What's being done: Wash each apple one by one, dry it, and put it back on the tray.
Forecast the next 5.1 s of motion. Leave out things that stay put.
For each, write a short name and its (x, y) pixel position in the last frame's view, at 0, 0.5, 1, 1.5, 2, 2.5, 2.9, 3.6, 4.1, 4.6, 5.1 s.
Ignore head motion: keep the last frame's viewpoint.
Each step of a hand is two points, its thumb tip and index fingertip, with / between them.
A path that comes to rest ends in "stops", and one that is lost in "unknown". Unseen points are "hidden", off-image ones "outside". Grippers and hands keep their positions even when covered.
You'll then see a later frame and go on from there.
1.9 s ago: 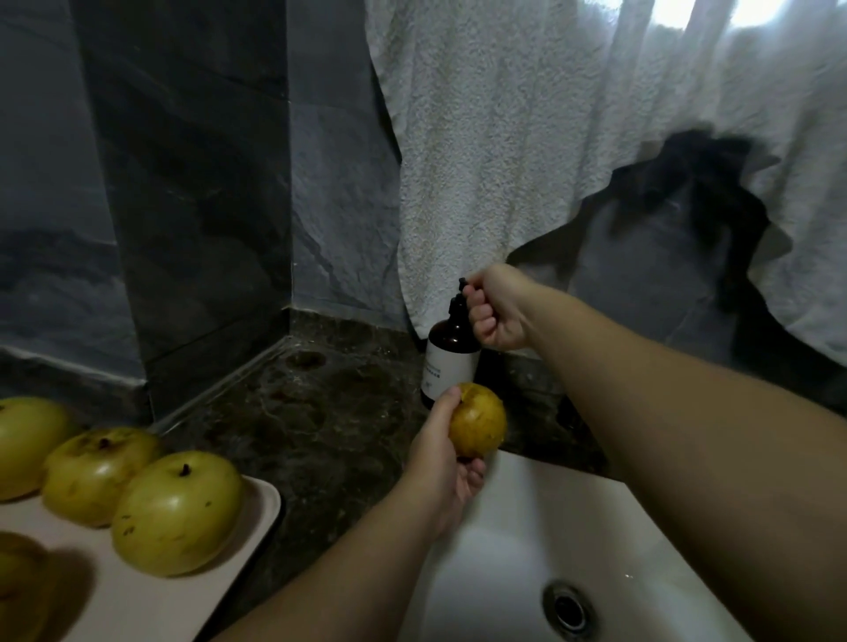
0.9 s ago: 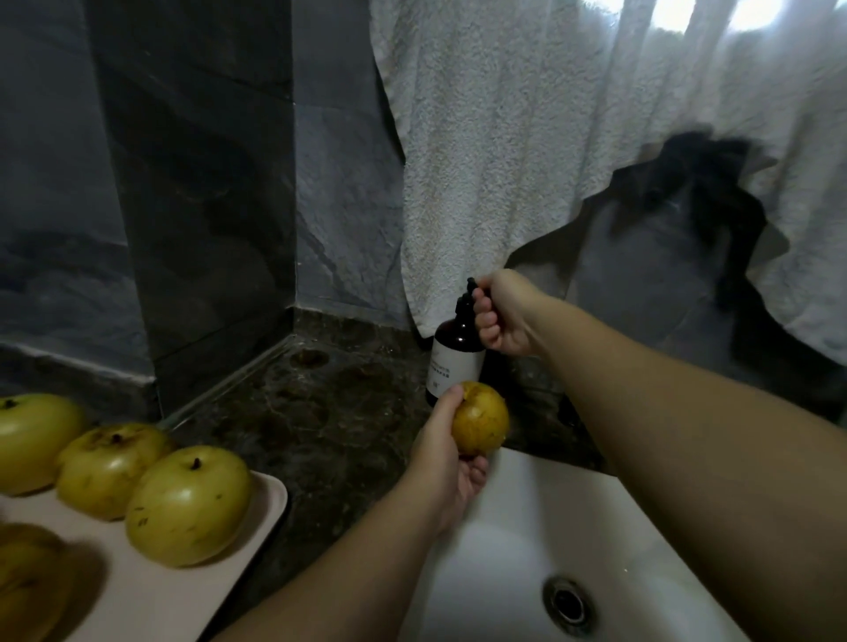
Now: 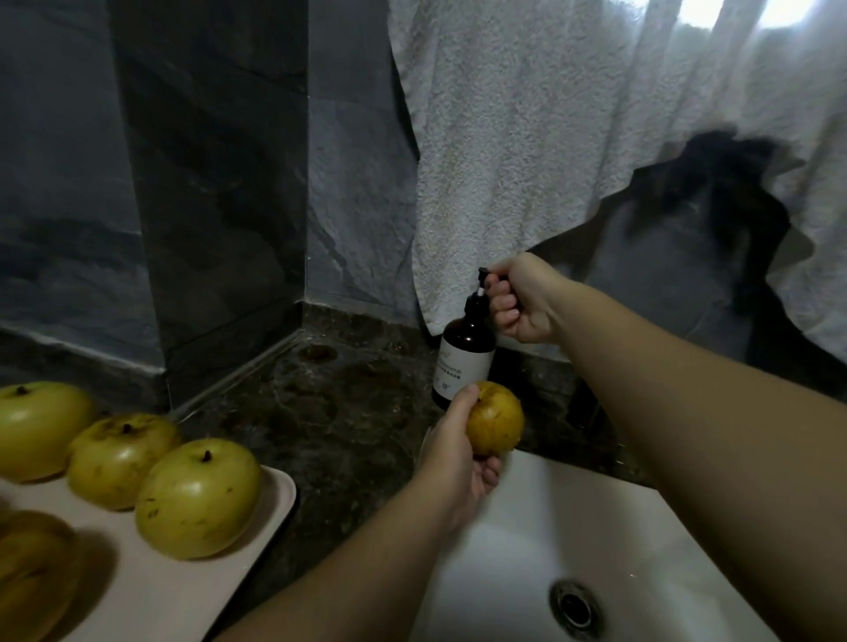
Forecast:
small yellow apple: (492, 418) (494, 420) (491, 421) (491, 421) (498, 419) (570, 499) (644, 514) (650, 509) (646, 507) stops
left hand: (474, 386)/(480, 407) (477, 387)/(482, 411) (474, 387)/(479, 410) (475, 389)/(478, 412) (482, 388)/(490, 404) (568, 446)/(582, 485) (639, 487)/(662, 532) (637, 459)/(666, 536) (650, 462)/(641, 465) (635, 451)/(640, 499) (641, 456)/(647, 507)
right hand: (490, 278)/(493, 279) (504, 287)/(512, 292) (494, 283)/(500, 286) (497, 287)/(500, 289) (494, 275)/(467, 308) (586, 446)/(558, 432) (634, 483)/(616, 453) (647, 463)/(636, 455) (667, 454)/(631, 469) (664, 460)/(641, 459) (649, 463)/(631, 456)

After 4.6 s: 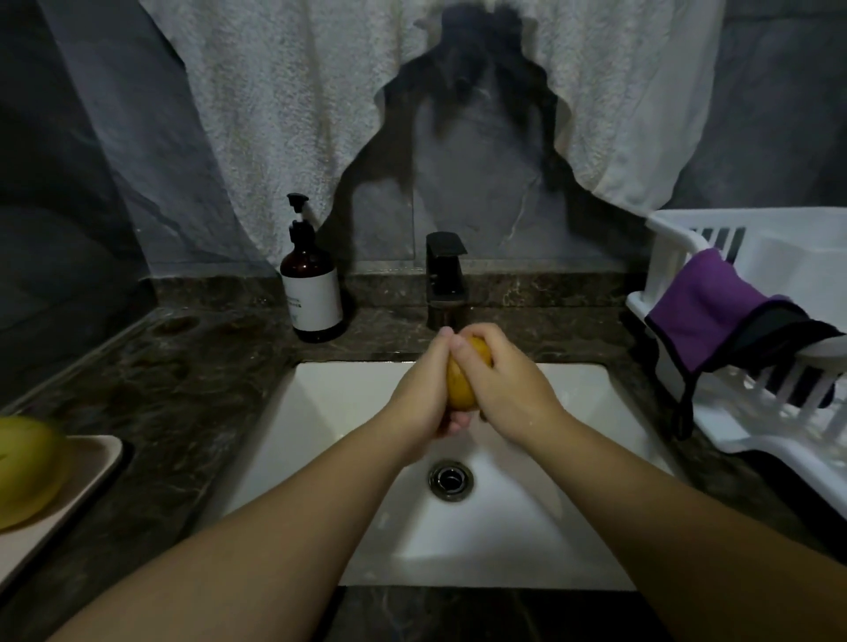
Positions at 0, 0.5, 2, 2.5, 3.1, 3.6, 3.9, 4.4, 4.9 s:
small yellow apple: (466, 373) (464, 376) (448, 365) (458, 375) (458, 375) (450, 372) (444, 358) (452, 360) (451, 361)
left hand: (449, 330)/(470, 371) (454, 332)/(476, 376) (427, 332)/(478, 361) (448, 330)/(477, 361) (440, 327)/(457, 354) (461, 350)/(461, 358) (446, 330)/(454, 350) (438, 329)/(467, 359) (455, 334)/(460, 351)
right hand: (459, 328)/(457, 336) (455, 335)/(454, 336) (422, 375)/(446, 328) (454, 339)/(461, 330) (455, 356)/(446, 336) (472, 317)/(466, 315) (455, 263)/(450, 264) (454, 274)/(448, 241) (478, 283)/(476, 296)

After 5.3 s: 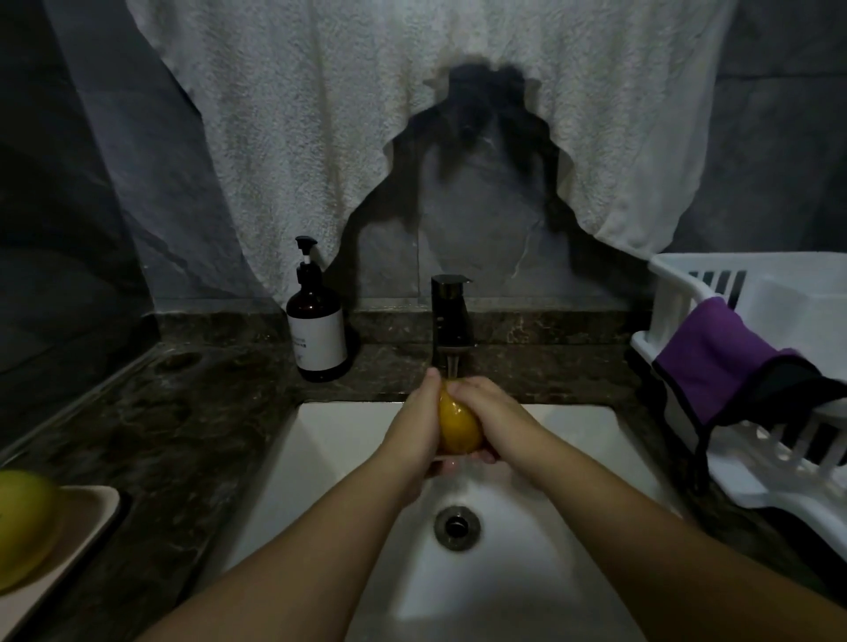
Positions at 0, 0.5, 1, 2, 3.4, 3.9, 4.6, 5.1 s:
left hand: (432, 365)/(451, 387) (450, 374)/(459, 388) (441, 368)/(450, 388) (445, 367)/(448, 382) (450, 383)/(469, 396) (447, 390)/(456, 391) (451, 384)/(459, 385) (445, 383)/(444, 380)
right hand: (450, 376)/(450, 384) (461, 371)/(459, 395) (467, 369)/(460, 393) (454, 368)/(450, 381) (458, 371)/(459, 380) (454, 382)/(453, 381) (451, 381)/(456, 372) (457, 388)/(459, 369)

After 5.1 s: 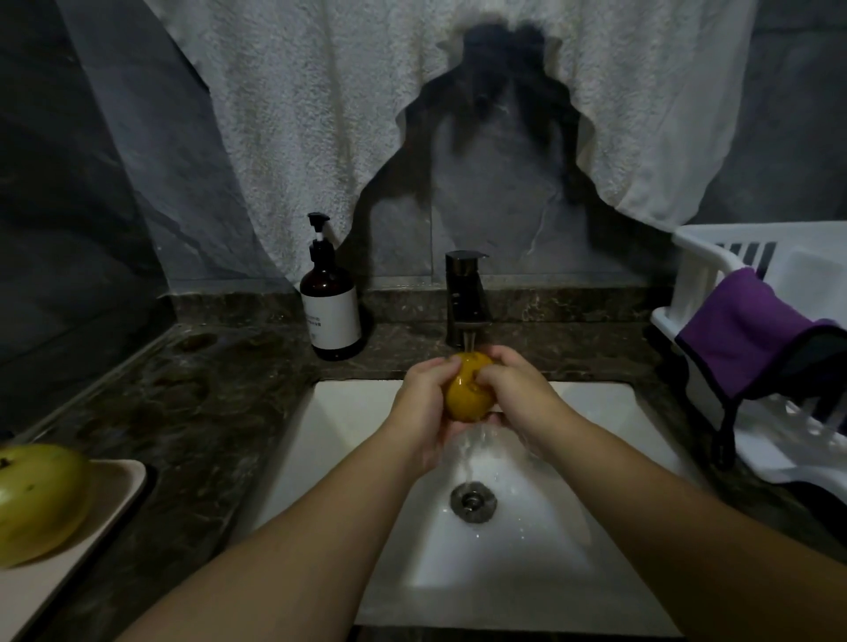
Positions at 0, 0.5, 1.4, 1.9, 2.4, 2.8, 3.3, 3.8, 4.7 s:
left hand: (461, 360)/(460, 358) (462, 346)/(468, 369) (443, 348)/(479, 386) (455, 346)/(474, 362) (463, 343)/(478, 365) (460, 347)/(468, 369) (457, 337)/(462, 360) (462, 343)/(462, 361) (474, 346)/(462, 355)
right hand: (474, 365)/(475, 346) (474, 346)/(473, 365) (468, 350)/(470, 349) (465, 348)/(477, 343) (475, 342)/(469, 362) (469, 346)/(463, 362) (474, 338)/(463, 357) (472, 338)/(462, 358) (475, 347)/(469, 349)

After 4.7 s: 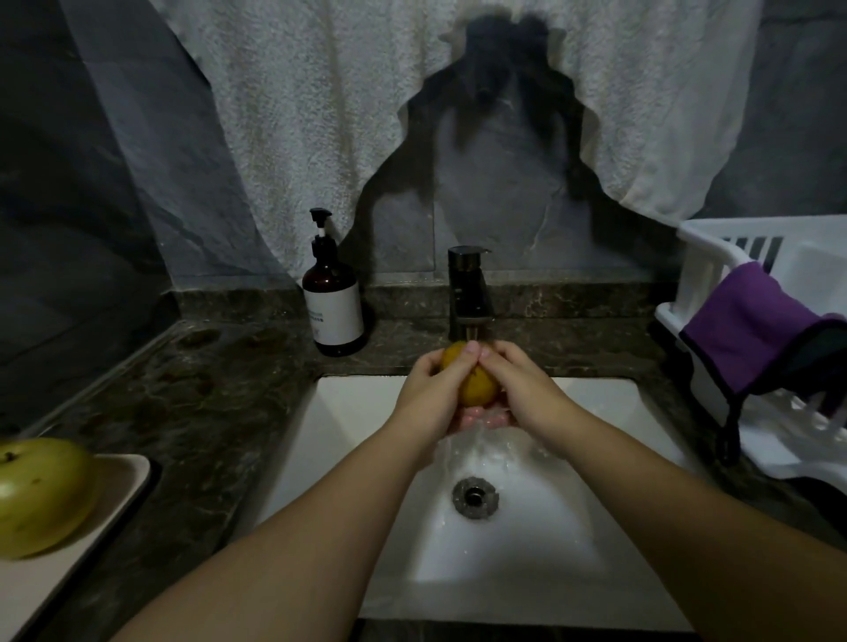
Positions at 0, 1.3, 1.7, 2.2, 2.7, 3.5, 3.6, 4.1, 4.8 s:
small yellow apple: (470, 375) (490, 392) (516, 397) (526, 384) (485, 398) (537, 367) (544, 366) (507, 342) (502, 384)
purple and black cloth: (760, 336) (760, 336) (760, 336) (760, 336) (760, 336) (734, 340) (732, 338) (557, 342) (543, 390)
left hand: (477, 341)/(464, 351) (494, 364)/(483, 370) (484, 360)/(478, 368) (452, 343)/(476, 375) (501, 379)/(493, 372) (566, 348)/(530, 344) (575, 347)/(535, 343) (500, 315)/(521, 327) (507, 377)/(512, 369)
right hand: (478, 343)/(471, 344) (470, 428)/(486, 349) (491, 412)/(518, 349) (502, 396)/(533, 340) (548, 380)/(549, 373) (715, 332)/(724, 323) (699, 332)/(733, 290) (539, 290)/(541, 303) (542, 332)/(519, 334)

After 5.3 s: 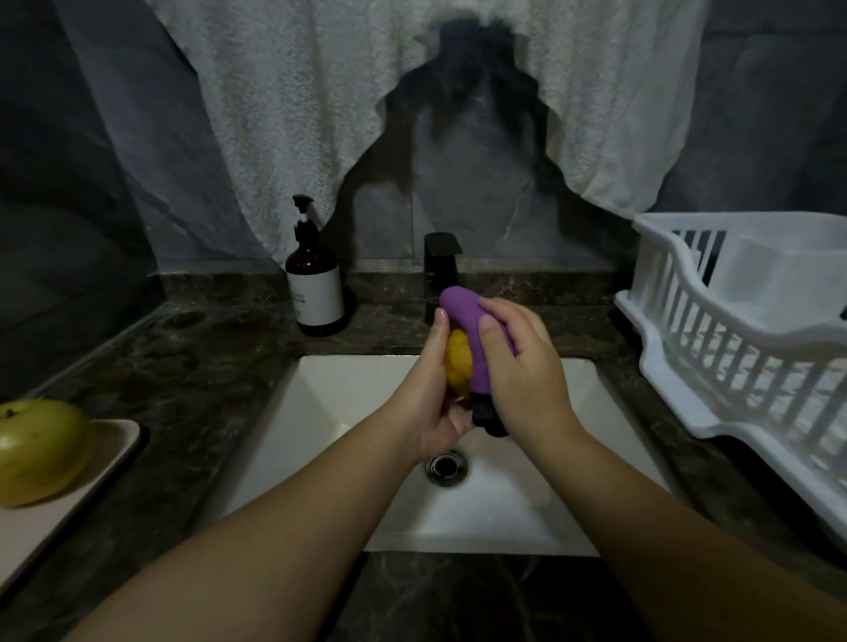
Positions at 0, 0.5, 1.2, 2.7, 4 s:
small yellow apple: (463, 361) (463, 358) (465, 356) (476, 369) (479, 371)
left hand: (448, 308)/(500, 340) (443, 313)/(482, 340) (451, 308)/(496, 342) (475, 324)/(511, 367) (483, 330)/(513, 343)
right hand: (487, 316)/(476, 297) (504, 316)/(483, 309) (506, 318)/(495, 309) (505, 318)/(496, 310) (495, 316)/(487, 298)

